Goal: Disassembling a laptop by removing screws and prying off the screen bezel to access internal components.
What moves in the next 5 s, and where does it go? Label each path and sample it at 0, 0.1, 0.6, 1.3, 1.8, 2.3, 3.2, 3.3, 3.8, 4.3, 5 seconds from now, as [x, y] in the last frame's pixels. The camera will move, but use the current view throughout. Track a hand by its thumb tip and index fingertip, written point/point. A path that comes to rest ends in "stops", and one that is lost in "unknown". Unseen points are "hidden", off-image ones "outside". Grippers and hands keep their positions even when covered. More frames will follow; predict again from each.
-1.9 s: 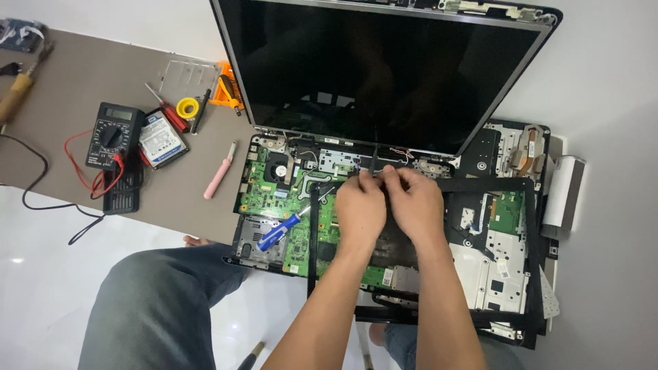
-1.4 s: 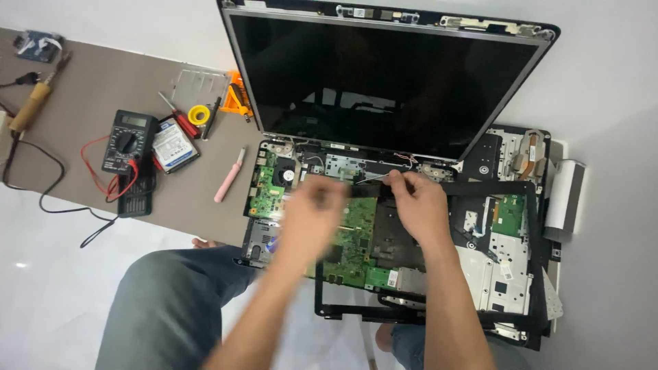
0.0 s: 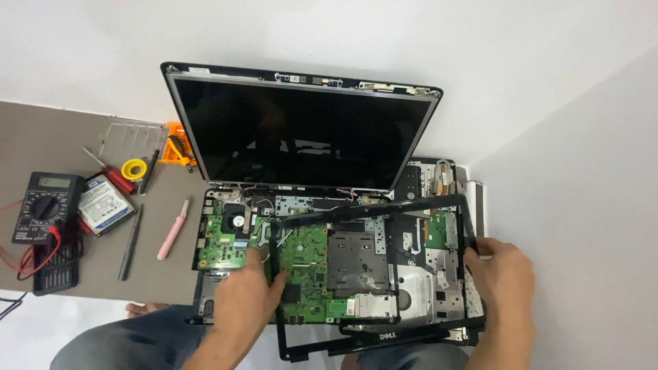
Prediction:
black Dell screen bezel: [374, 275] [376, 273] [387, 261] [374, 240] [374, 213] [326, 137] [302, 106] [293, 110] [311, 130] [306, 133] [303, 138]
left hand: [279, 277]/[258, 257] [277, 274]/[260, 263] [273, 271]/[256, 264] [249, 222]/[249, 206] [178, 226]/[181, 211] [307, 51]/outside [158, 147]/[179, 160] [168, 150]/[186, 163] [203, 169]/[196, 171] [202, 170]/[188, 170] [202, 172]/[188, 168]
right hand: [473, 256]/[478, 245] [476, 254]/[480, 244] [501, 249]/[510, 237] [501, 239]/[514, 227] [528, 195]/[546, 173] outside [405, 197]/[396, 170] [412, 206]/[399, 178] [391, 191]/[408, 177] [388, 190]/[404, 193] [381, 200]/[395, 203]

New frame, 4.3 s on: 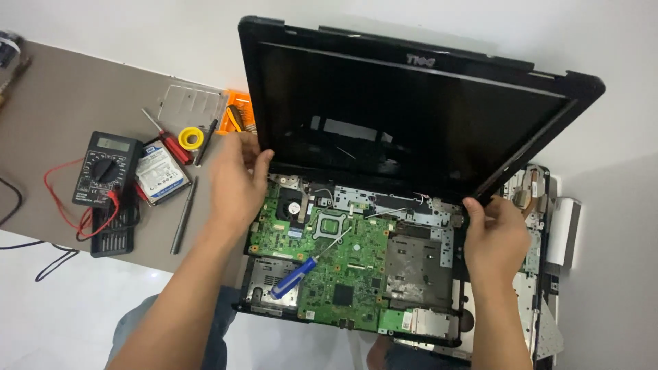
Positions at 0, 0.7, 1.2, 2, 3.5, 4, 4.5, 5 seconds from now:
black Dell screen bezel: [396, 123] [387, 128] [388, 124] [393, 143] [348, 29] [395, 28] [362, 131] [386, 127]
left hand: [269, 150]/[256, 147] [269, 152]/[256, 146] [268, 154]/[258, 150] [270, 163]/[258, 158] [275, 155]/[278, 133] outside [463, 61]/[466, 63] [486, 66]/[490, 57]
right hand: [469, 199]/[486, 204] [456, 208]/[472, 213] [459, 207]/[473, 210] [468, 214]/[478, 220] [426, 230]/[424, 225] [535, 260]/[503, 236] [466, 205]/[448, 198] [458, 209]/[452, 210]

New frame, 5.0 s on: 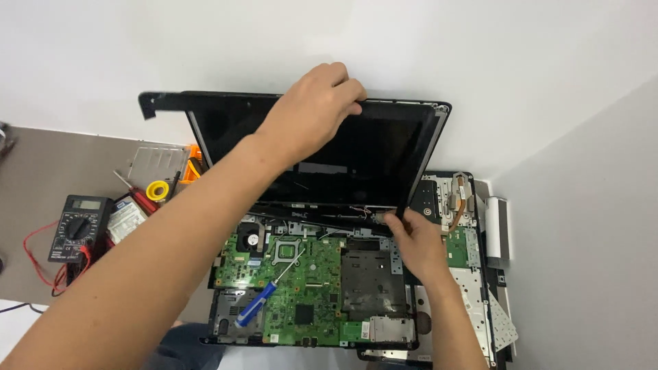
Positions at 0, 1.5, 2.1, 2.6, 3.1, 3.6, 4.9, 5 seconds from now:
black Dell screen bezel: [305, 159] [305, 166] [304, 164] [308, 152] [307, 152] [310, 148] stops
left hand: [356, 105]/[357, 98] [358, 113]/[340, 109] [334, 117]/[337, 110] [350, 103]/[351, 97] [351, 98]/[350, 96] [347, 94]/[347, 94] stops
right hand: [388, 218]/[387, 219] [399, 210]/[395, 220] [403, 208]/[397, 217] [404, 204]/[400, 214] [401, 200]/[397, 213] [403, 198]/[403, 209] [401, 196]/[410, 199] [403, 196]/[408, 199]

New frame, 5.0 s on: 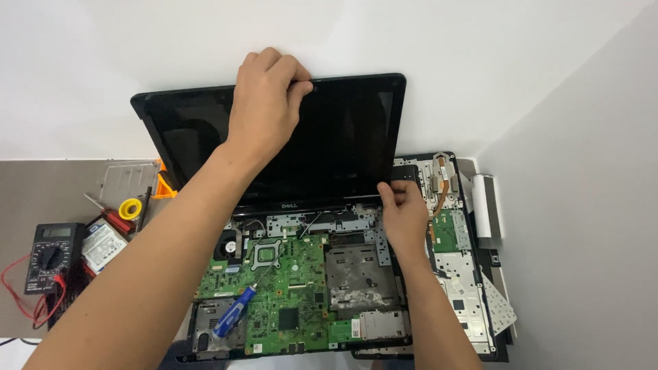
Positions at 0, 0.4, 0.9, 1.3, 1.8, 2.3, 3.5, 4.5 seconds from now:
black Dell screen bezel: [280, 145] [280, 146] [280, 145] [283, 145] [292, 148] [291, 141] [283, 162] [282, 158]
left hand: [302, 84]/[302, 86] [303, 84]/[303, 81] [302, 80]/[304, 83] [255, 87]/[254, 73] [181, 219]/[163, 206] [187, 216]/[177, 212] [190, 205]/[193, 201] [194, 203]/[191, 217]
right hand: [382, 187]/[389, 189] [386, 202]/[383, 187] [387, 199]/[387, 186] [389, 199]/[389, 188] [379, 194]/[392, 189] [385, 196]/[388, 190] [379, 201]/[381, 199] [380, 194]/[381, 200]

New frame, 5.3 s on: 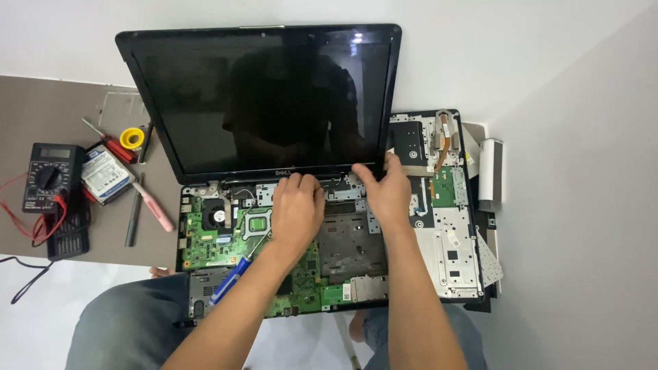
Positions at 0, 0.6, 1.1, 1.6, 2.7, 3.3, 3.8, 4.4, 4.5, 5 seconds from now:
left hand: [321, 191]/[316, 192] [338, 185]/[336, 187] [339, 182]/[336, 184] [343, 177]/[337, 178] [340, 185]/[325, 176] [330, 188]/[325, 197] [331, 185]/[328, 190] [332, 185]/[329, 188] [330, 185]/[328, 188] [331, 183]/[326, 183]
right hand: [353, 164]/[383, 157] [350, 164]/[383, 160] [348, 163]/[381, 159] [350, 162]/[381, 156] [346, 170]/[378, 164] [346, 168]/[378, 163] [346, 168]/[379, 161] [343, 179]/[379, 157] [346, 176]/[380, 158] [372, 175]/[380, 158]

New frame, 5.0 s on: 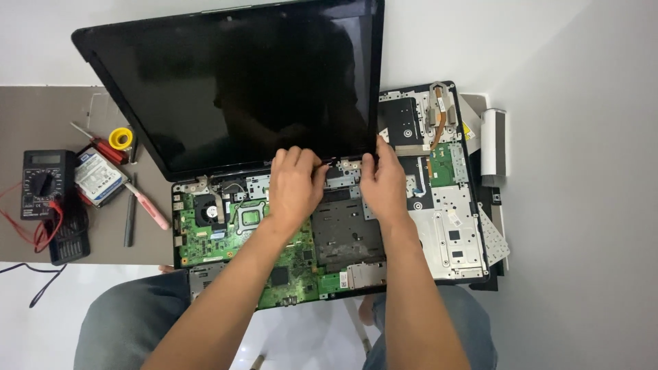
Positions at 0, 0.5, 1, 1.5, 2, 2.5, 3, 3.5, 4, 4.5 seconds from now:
black Dell screen bezel: [252, 88] [251, 89] [248, 86] [257, 90] [260, 88] [265, 87] [259, 86] [258, 86] [255, 98] [264, 97]
left hand: [324, 167]/[319, 168] [329, 170]/[324, 170] [330, 165]/[326, 168] [329, 163]/[322, 163] [333, 166]/[326, 168] [330, 162]/[326, 164] [325, 162]/[317, 160] [316, 167]/[309, 166] [295, 180]/[281, 180] [92, 84]/[107, 71]
right hand: [367, 156]/[375, 137] [366, 148]/[371, 143] [371, 145]/[370, 143] [370, 146]/[372, 140] [347, 159]/[375, 135] [345, 163]/[376, 137] [364, 150]/[371, 138] [366, 148]/[373, 141] [369, 152]/[375, 145] [375, 150]/[376, 148]

